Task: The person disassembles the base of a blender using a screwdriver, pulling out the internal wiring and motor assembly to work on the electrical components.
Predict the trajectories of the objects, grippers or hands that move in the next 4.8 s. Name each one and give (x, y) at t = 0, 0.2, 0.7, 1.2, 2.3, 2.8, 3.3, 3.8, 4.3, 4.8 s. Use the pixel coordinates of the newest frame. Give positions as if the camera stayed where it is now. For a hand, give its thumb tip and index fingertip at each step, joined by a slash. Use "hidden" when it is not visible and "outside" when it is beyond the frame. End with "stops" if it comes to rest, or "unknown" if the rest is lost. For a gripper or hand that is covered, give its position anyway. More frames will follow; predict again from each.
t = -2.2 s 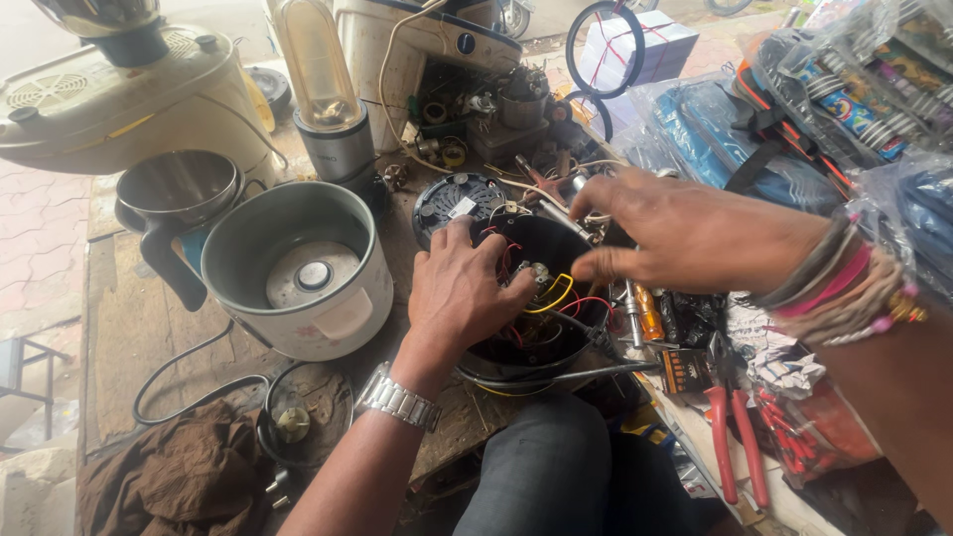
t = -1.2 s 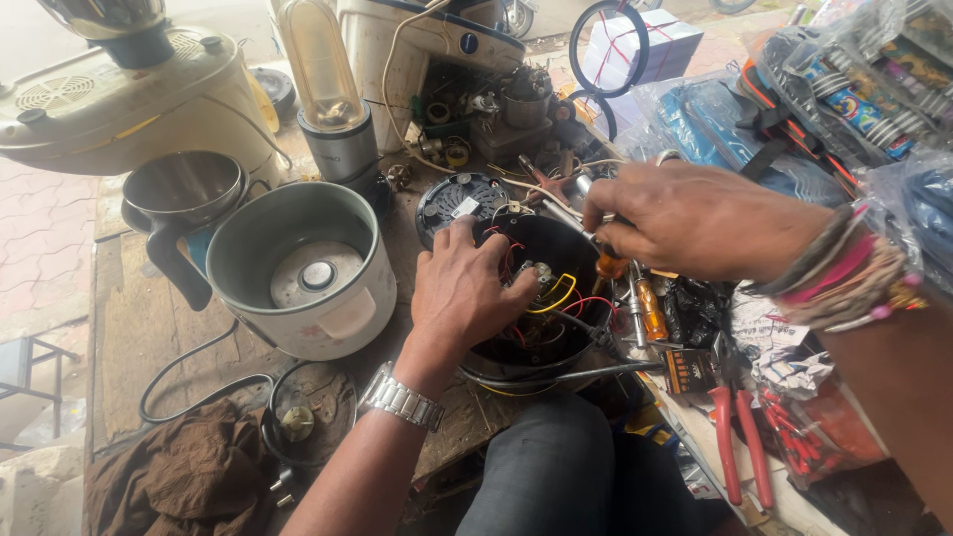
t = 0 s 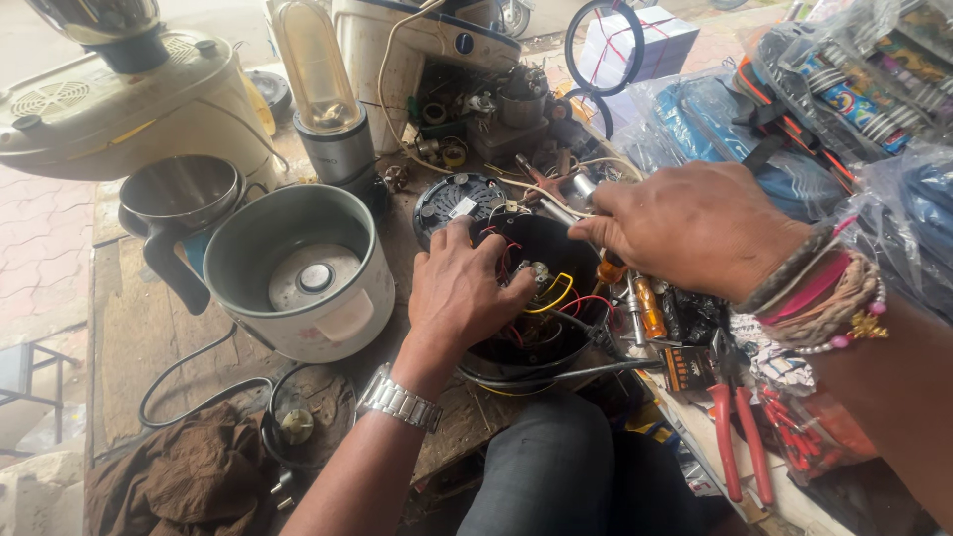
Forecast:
black-handled screwdriver: (608, 262) (609, 261) (627, 268) (648, 276) (825, 341) hidden hidden hidden (637, 321) (653, 289)
steel socket wrench: (636, 314) (636, 314) (636, 314) (636, 314) (636, 314) (636, 314) (636, 314) (631, 270) (680, 284) (680, 284)
left hand: (529, 276)/(499, 259) (529, 275)/(500, 256) (529, 274)/(499, 256) (529, 280)/(498, 262) (487, 388)/(464, 296) (477, 330)/(470, 287) (446, 313)/(464, 270) stops
right hand: (594, 248)/(610, 216) (578, 277)/(566, 224) (597, 253)/(621, 211) (646, 284)/(676, 204) (817, 359)/(854, 313) (636, 398)/(640, 350) (637, 361)/(648, 333) (606, 321)/(650, 280) (638, 348)/(647, 320) (647, 306)/(657, 273)

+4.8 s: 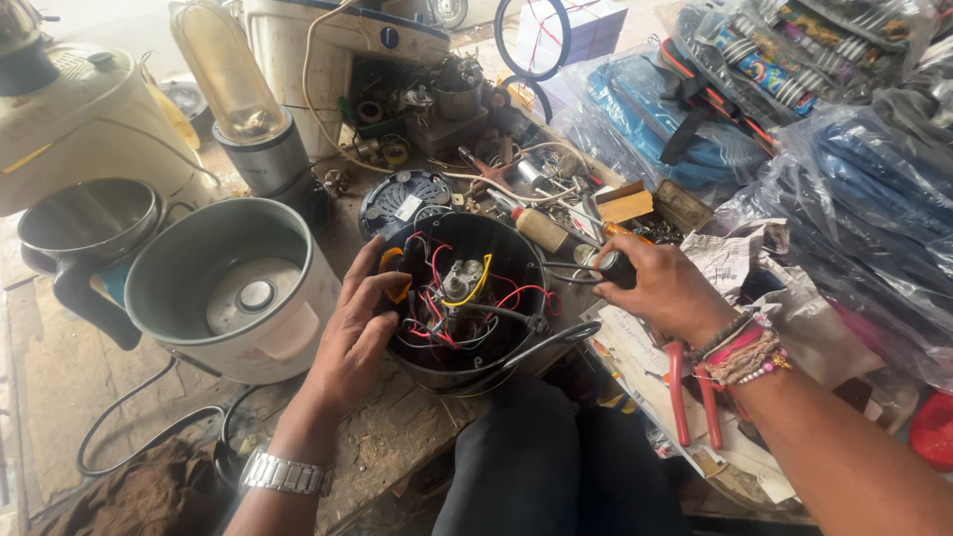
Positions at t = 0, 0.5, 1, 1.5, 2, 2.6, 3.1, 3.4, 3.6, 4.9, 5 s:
black-handled screwdriver: (599, 268) (580, 184) (588, 214) (726, 364) (601, 229) (521, 230) (516, 234) (527, 237) (516, 249) (510, 261) (513, 257)
left hand: (390, 320)/(409, 279) (388, 322)/(409, 281) (404, 318)/(407, 281) (429, 386)/(396, 315) (477, 321)/(443, 312) (477, 263)/(445, 266) stops
right hand: (595, 285)/(601, 252) (567, 197)/(583, 167) (590, 237)/(584, 202) (708, 391)/(708, 317) (587, 217)/(629, 127) (515, 246)/(519, 175) (509, 257)/(509, 191) (543, 279)/(564, 222) (533, 279)/(515, 262) (495, 273)/(501, 217) (519, 251)/(541, 221)

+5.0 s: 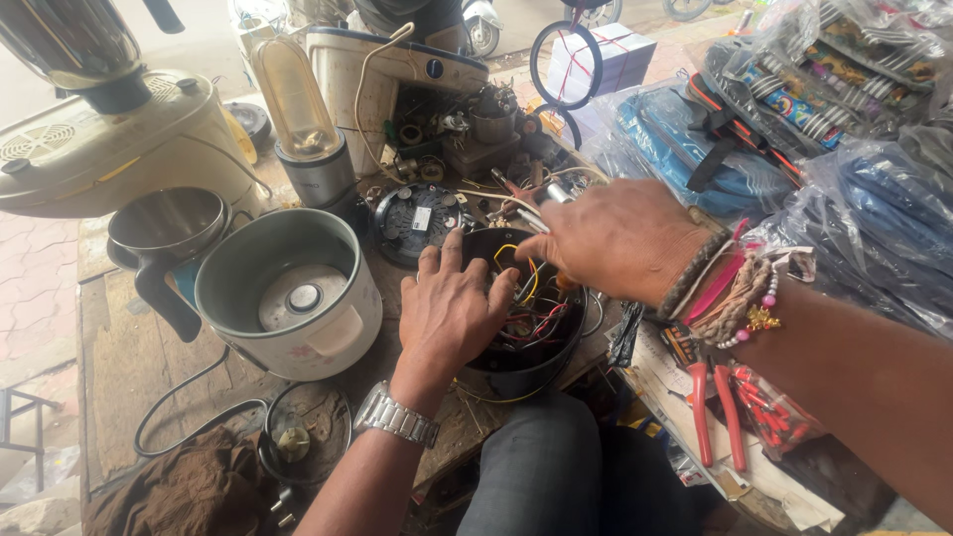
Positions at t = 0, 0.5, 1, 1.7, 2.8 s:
black-handled screwdriver: (545, 268) (536, 274) (549, 264) (540, 268) (713, 353)
right hand: (551, 262)/(573, 236) (545, 272)/(542, 253) (544, 288)/(524, 254) (541, 258)/(552, 235) (726, 360)/(735, 346)

